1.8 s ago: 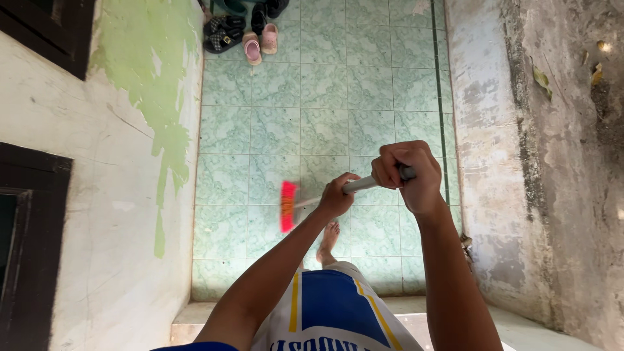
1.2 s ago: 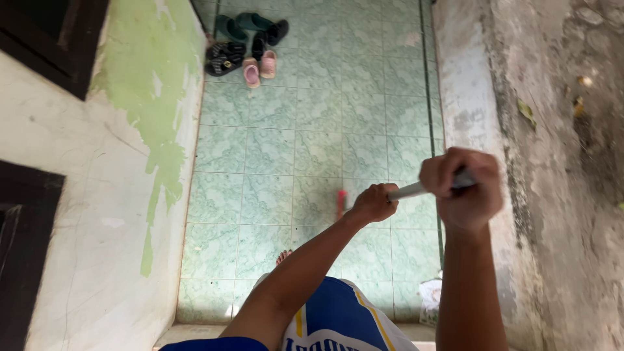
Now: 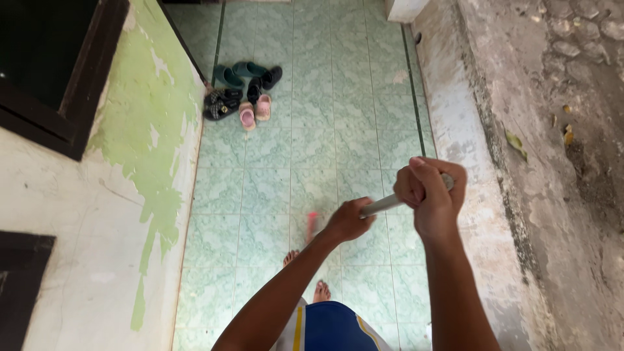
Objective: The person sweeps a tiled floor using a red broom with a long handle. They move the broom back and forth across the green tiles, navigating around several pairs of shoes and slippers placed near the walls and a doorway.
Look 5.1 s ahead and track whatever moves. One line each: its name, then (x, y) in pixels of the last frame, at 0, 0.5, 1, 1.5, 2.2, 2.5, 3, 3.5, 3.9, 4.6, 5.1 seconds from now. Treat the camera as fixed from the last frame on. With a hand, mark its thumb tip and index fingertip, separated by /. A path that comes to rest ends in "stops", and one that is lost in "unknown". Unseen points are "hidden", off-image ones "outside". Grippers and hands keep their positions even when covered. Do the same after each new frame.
red broom with long gray handle: (369, 209) (332, 192) (337, 182) (290, 163) (345, 143) (317, 143) (369, 142) (335, 126) (347, 122) (328, 79) (343, 80)
left hand: (370, 216)/(372, 212) (339, 202)/(345, 201) (356, 189)/(356, 188) (299, 177)/(302, 173) (353, 164)/(357, 165) (323, 164)/(326, 157) (380, 161)/(384, 161) (336, 144)/(339, 145) (356, 148)/(360, 146) (331, 110)/(336, 110) (352, 110)/(356, 114)
right hand: (415, 164)/(423, 199) (343, 151)/(355, 177) (323, 136)/(322, 149) (308, 104)/(321, 128) (358, 77)/(365, 104) (349, 74)/(361, 99) (366, 87)/(368, 106) (368, 56)/(372, 73) (353, 55)/(363, 78) outside/(365, 22) (336, 13)/(341, 29)

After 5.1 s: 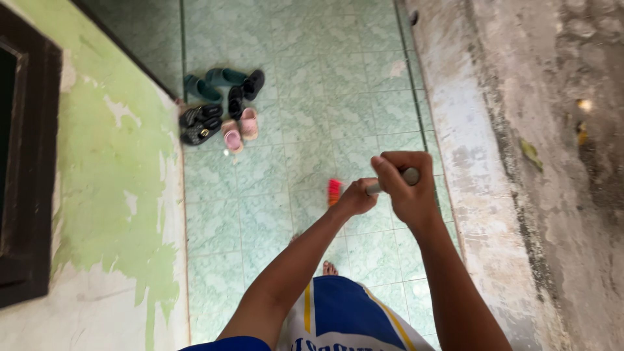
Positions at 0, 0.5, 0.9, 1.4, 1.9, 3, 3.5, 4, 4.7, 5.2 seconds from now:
red broom with long gray handle: (372, 189) (361, 174) (329, 171) (374, 141) (328, 118) (342, 86) (372, 47) (312, 37) (341, 6) (312, 10)
left hand: (374, 192)/(378, 193) (362, 181)/(362, 178) (334, 177)/(336, 173) (382, 153)/(383, 151) (327, 134)/(330, 130) (337, 112)/(342, 103) (378, 78)/(384, 77) (319, 75)/(320, 70) (354, 47)/(355, 48) (320, 49)/(324, 45)
right hand: (378, 160)/(387, 184) (419, 123)/(426, 158) (352, 123)/(365, 153) (382, 88)/(378, 102) (357, 47)/(361, 69) (371, 12)/(381, 35) outside outside outside outside

